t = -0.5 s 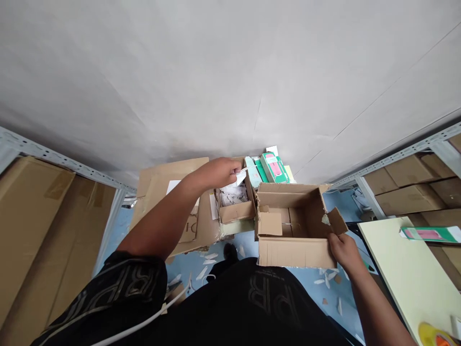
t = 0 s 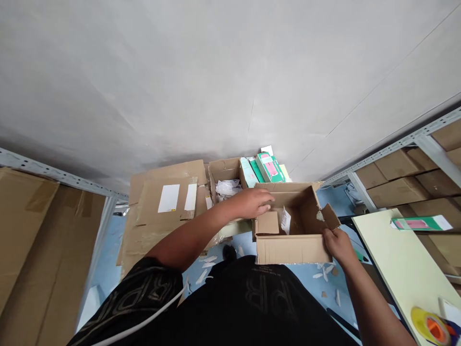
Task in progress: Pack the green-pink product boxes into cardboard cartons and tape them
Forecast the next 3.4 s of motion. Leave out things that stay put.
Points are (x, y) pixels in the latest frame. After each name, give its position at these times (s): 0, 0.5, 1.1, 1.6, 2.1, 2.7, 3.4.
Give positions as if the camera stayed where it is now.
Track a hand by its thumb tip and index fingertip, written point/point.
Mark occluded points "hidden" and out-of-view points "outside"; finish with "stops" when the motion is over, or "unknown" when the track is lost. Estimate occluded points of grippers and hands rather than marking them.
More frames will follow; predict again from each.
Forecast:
brown cardboard carton: (292, 223) (293, 227) (374, 238) (423, 255) (434, 245) stops
green-pink product box: (419, 224) (419, 224) (419, 224) (419, 224) (419, 224) (412, 214) (431, 217)
blue-orange tape dispenser: (432, 327) (432, 327) (432, 327) (432, 327) (432, 327) (450, 307) outside
left hand: (268, 207)/(274, 203) (247, 195)/(250, 194) (312, 215)/(309, 212) (364, 230)/(363, 229) (420, 204)/(408, 202) (428, 220)/(424, 209) (434, 215)/(431, 207)
right hand: (323, 229)/(324, 240) (328, 236)/(327, 246) (406, 268)/(394, 270) (440, 286)/(425, 284) (460, 287)/outside outside outside/(460, 282)

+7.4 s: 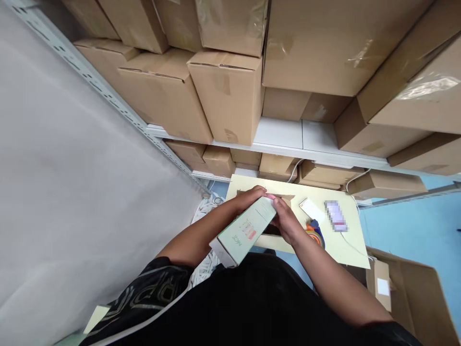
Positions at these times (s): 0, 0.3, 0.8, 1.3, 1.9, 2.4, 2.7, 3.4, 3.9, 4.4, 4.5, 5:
brown cardboard carton: (268, 211) (268, 211) (268, 211) (251, 214) (259, 217) (265, 225) (274, 232) outside outside hidden hidden hidden
green-pink product box: (245, 230) (268, 224) (277, 215) (272, 220) (268, 225) stops
left hand: (270, 195)/(270, 194) (262, 185)/(264, 189) (256, 225)/(255, 220) (234, 214)/(240, 213) (239, 213)/(241, 212) (236, 230)/(234, 221) (247, 230)/(236, 223) outside unknown
right hand: (273, 198)/(267, 198) (290, 197)/(292, 194) (283, 221)/(287, 210) (254, 227)/(250, 226) (299, 225)/(307, 215) (294, 227)/(296, 232) (295, 222)/(297, 228) (261, 255)/(269, 257) outside outside outside outside

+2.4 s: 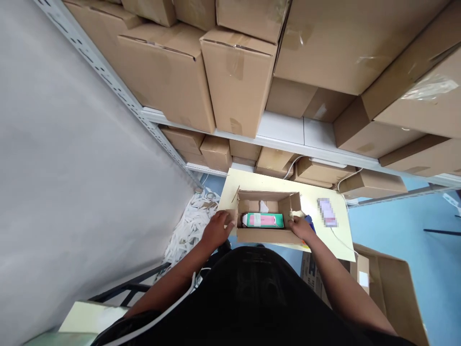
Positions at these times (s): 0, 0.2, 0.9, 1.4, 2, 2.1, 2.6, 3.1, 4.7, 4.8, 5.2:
brown cardboard carton: (268, 215) (277, 222) outside hidden hidden hidden hidden hidden outside outside outside
left hand: (233, 223)/(231, 214) (244, 223)/(232, 216) outside/(221, 338) unknown
right hand: (289, 222)/(291, 227) (291, 217)/(293, 223) (258, 247)/(266, 249) outside outside outside outside outside (274, 330)/(282, 336) (285, 303)/(290, 310) unknown

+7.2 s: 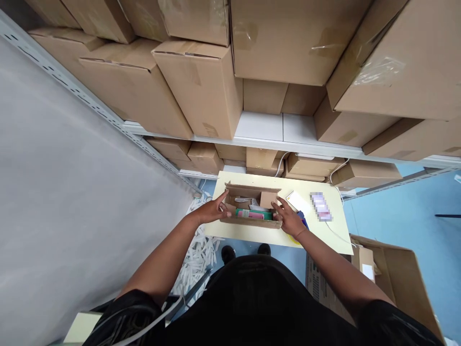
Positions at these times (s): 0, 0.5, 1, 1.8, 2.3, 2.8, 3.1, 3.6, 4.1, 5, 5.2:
blue-orange tape dispenser: (300, 222) (300, 222) (300, 222) (297, 228) (300, 227) (273, 199) (254, 201) (256, 201) (254, 203) (254, 203) (268, 204)
left hand: (230, 215)/(227, 191) (227, 224)/(226, 197) (228, 216)/(225, 196) (234, 211)/(239, 208) (239, 216)/(245, 207) (243, 200)/(245, 206) (238, 197)/(244, 203) (215, 200)/(219, 201) (224, 205)/(223, 196) (240, 218)/(236, 199) (240, 218)/(235, 199)
right hand: (277, 215)/(272, 204) (299, 212)/(286, 212) (275, 221)/(277, 211) (297, 226)/(300, 220) (304, 229)/(309, 227) (277, 207)/(275, 190) (262, 208)/(256, 193) (262, 209)/(256, 194) (262, 209)/(257, 195) (268, 205)/(260, 196) (281, 208)/(274, 195)

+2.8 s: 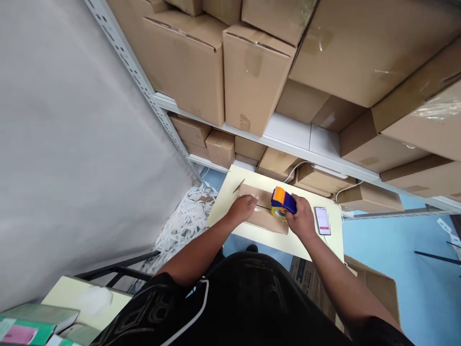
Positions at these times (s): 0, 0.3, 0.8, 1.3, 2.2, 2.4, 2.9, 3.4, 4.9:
blue-orange tape dispenser: (282, 203) (258, 201) (259, 201) (260, 201) (273, 204) (287, 208) (302, 219) (297, 239) (293, 239)
left hand: (257, 197)/(256, 204) (253, 193)/(256, 201) (227, 191)/(230, 193) (233, 198)/(232, 189) (247, 214)/(247, 194) (247, 214)/(246, 194) (248, 213)/(247, 194) (248, 213)/(248, 194) (243, 196)/(238, 194)
right hand: (288, 211)/(290, 195) (273, 208)/(271, 193) (273, 209)/(270, 194) (272, 210)/(270, 196) (279, 207)/(272, 197) (291, 213)/(286, 199) (307, 225)/(302, 213) (300, 238)/(295, 230) (293, 216)/(292, 216)

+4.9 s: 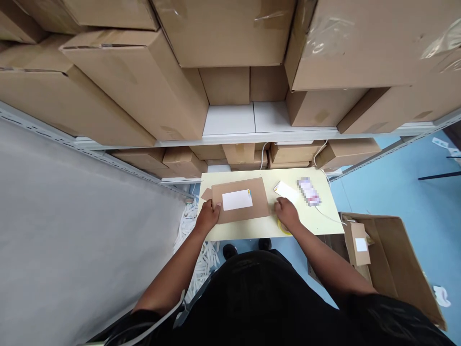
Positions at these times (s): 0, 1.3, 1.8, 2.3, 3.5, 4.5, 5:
brown cardboard carton: (240, 200) (238, 196) (239, 196) (239, 202) (235, 197) (229, 204) (218, 207)
blue-orange tape dispenser: (283, 224) (284, 228) (267, 242) (260, 236) (255, 235) (251, 213) (249, 202)
left hand: (219, 203)/(216, 202) (282, 206)/(277, 205) (264, 200)/(266, 197) (238, 194)/(231, 178) (248, 224)/(239, 203) (254, 219)/(244, 199) (229, 238)/(235, 215)
right hand: (276, 202)/(277, 201) (290, 232)/(293, 217) (274, 244)/(270, 232) (265, 238)/(262, 228) (262, 238)/(258, 226) unknown

